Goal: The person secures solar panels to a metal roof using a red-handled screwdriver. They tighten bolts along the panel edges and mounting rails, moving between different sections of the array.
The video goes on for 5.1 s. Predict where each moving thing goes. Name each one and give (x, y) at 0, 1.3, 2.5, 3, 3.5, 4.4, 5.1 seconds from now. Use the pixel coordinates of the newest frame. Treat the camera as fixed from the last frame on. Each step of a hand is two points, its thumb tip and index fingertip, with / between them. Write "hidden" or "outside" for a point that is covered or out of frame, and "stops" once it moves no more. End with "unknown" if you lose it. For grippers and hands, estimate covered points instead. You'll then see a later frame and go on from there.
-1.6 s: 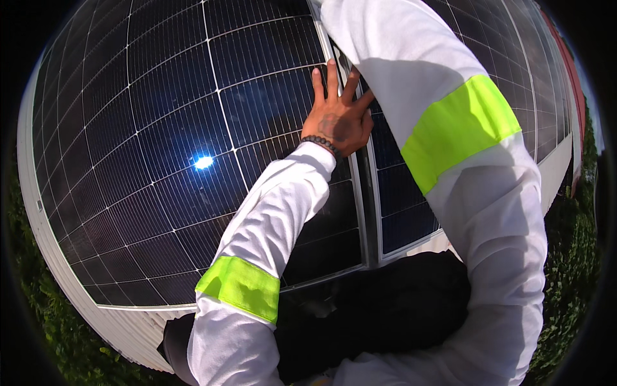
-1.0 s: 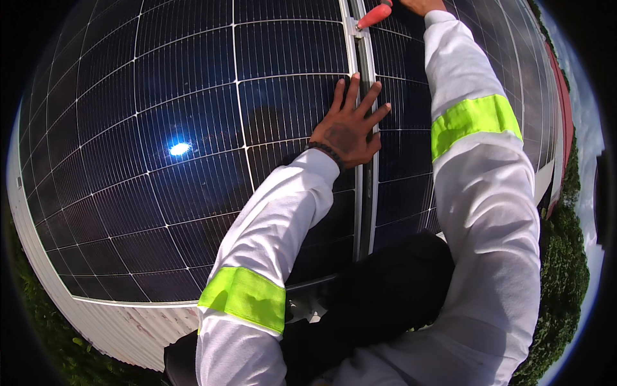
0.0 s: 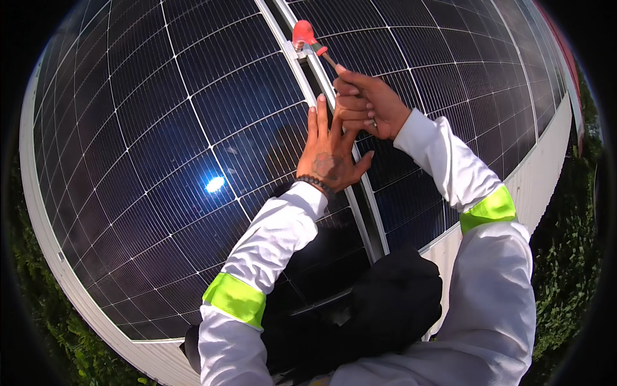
red-handled screwdriver: (318, 48) (306, 14) (314, 22) (315, 25) (313, 35) outside hidden
left hand: (370, 154)/(360, 111) (365, 134)/(350, 94) (364, 131)/(348, 93) (363, 129)/(346, 91) (365, 130)/(340, 89) outside unknown
right hand: (339, 63)/(357, 91) (304, 27)/(303, 24) (328, 26)/(358, 23) (333, 34)/(360, 36) (344, 49)/(349, 65) unknown

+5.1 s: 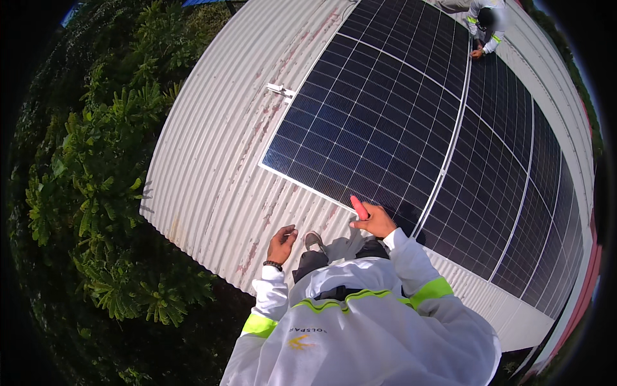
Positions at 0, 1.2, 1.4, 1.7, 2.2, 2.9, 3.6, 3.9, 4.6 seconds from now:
red-handled screwdriver: (362, 211) (267, 120) (279, 119) (260, 111) (242, 118) (281, 117) (295, 86) (292, 88) (297, 90)
left hand: (295, 232)/(293, 226) (230, 107)/(233, 105) (242, 99)/(247, 98) (239, 83)/(244, 82) (238, 94)/(243, 89) (291, 98)/(294, 92) (299, 100)/(304, 94) stops
right hand: (352, 225)/(363, 217) (263, 126)/(272, 123) (271, 123)/(282, 123) (251, 110)/(261, 115) (235, 117)/(243, 120) (276, 118)/(281, 116) (291, 87)/(295, 86) (291, 84)/(294, 83) (298, 91)/(298, 88)

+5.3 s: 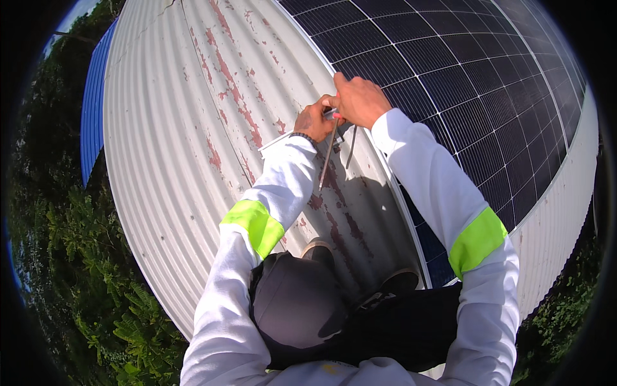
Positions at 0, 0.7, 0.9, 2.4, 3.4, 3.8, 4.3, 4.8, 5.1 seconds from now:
red-handled screwdriver: (337, 120) (344, 107) (337, 108) hidden (321, 99) (346, 94) (364, 88) (350, 107) (340, 123)
left hand: (342, 119)/(334, 110) (313, 125)/(306, 115) (304, 130)/(295, 122) (349, 116)/(334, 102) (330, 130)/(318, 109) (339, 137)/(321, 109) (336, 137)/(322, 110) (320, 97)/(320, 99) (363, 86)/(338, 85)
right hand: (330, 100)/(342, 91) (351, 110)/(341, 104) (347, 100)/(338, 93) (332, 98)/(345, 81) (322, 99)/(324, 91) (308, 85)/(313, 78) (372, 79)/(386, 84) (356, 131)/(366, 145) (335, 144)/(336, 152)

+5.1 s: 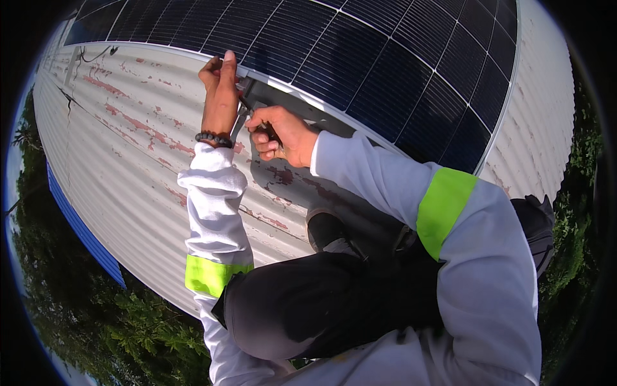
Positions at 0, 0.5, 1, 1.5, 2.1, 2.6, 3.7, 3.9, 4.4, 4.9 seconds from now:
red-handled screwdriver: (241, 98) (220, 77) (218, 68) (236, 67) (240, 66) (242, 66) (241, 58) (246, 66) (256, 73) (256, 94)
left hand: (231, 49)/(220, 63) (234, 70)/(219, 70) (220, 63)/(213, 64) (222, 57)/(213, 72) (227, 54)/(217, 70) (221, 53)/(218, 73) (222, 57)/(227, 72) (227, 55)/(224, 64) (241, 37)/(246, 36) (244, 57)/(255, 37)
right hand: (250, 121)/(257, 128) (201, 136)/(199, 147) (211, 135)/(205, 135) (272, 64)/(277, 69) (273, 62)/(279, 64) (276, 60)/(282, 59) (268, 52)/(290, 44) (273, 65)/(304, 65) (285, 89)/(312, 99) (270, 131)/(278, 144)

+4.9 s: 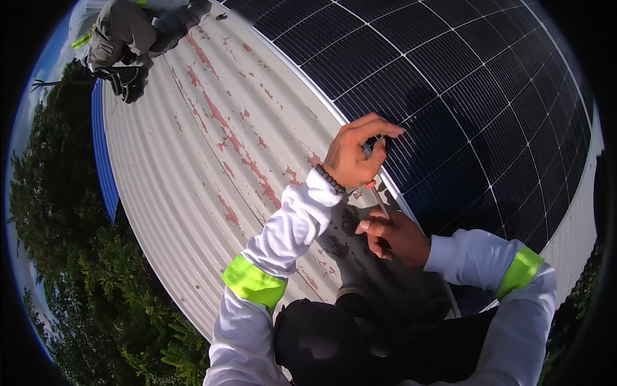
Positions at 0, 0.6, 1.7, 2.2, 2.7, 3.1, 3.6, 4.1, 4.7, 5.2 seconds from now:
red-handled screwdriver: (371, 185) (375, 189) outside hidden hidden hidden hidden hidden hidden hidden
left hand: (379, 143)/(398, 131) (370, 160)/(367, 146) unknown
right hand: (364, 224)/(362, 234) (359, 185)/(356, 185) outside unknown

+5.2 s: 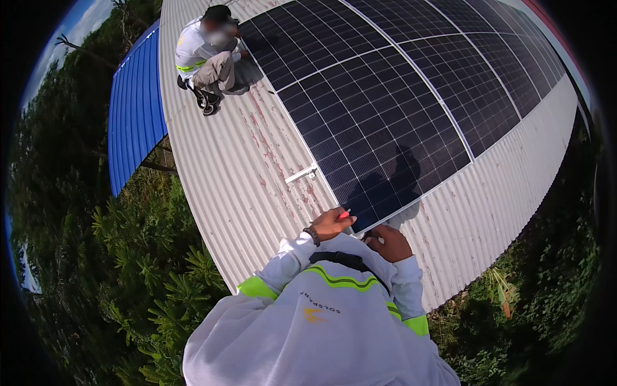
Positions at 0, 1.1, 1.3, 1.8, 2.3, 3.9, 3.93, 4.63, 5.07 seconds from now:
red-handled screwdriver: (343, 216) (345, 218) (315, 220) (279, 225) (267, 224) (358, 229) (358, 228) (235, 277) (250, 272)
left hand: (354, 220)/(343, 223) (357, 221)/(346, 226) (325, 220)/(319, 225) (271, 208)/(284, 213) (260, 216)/(272, 217) (253, 272)/(256, 267) (248, 274)/(251, 270) (195, 350)/(198, 345) (204, 339)/(206, 334)
right hand: (369, 240)/(374, 233) (375, 235)/(380, 227) (351, 243)/(356, 234) (290, 235)/(284, 214) (277, 239)/(272, 231) (358, 231)/(366, 233) (360, 231)/(368, 233) (237, 282)/(243, 278) (251, 277)/(256, 271)

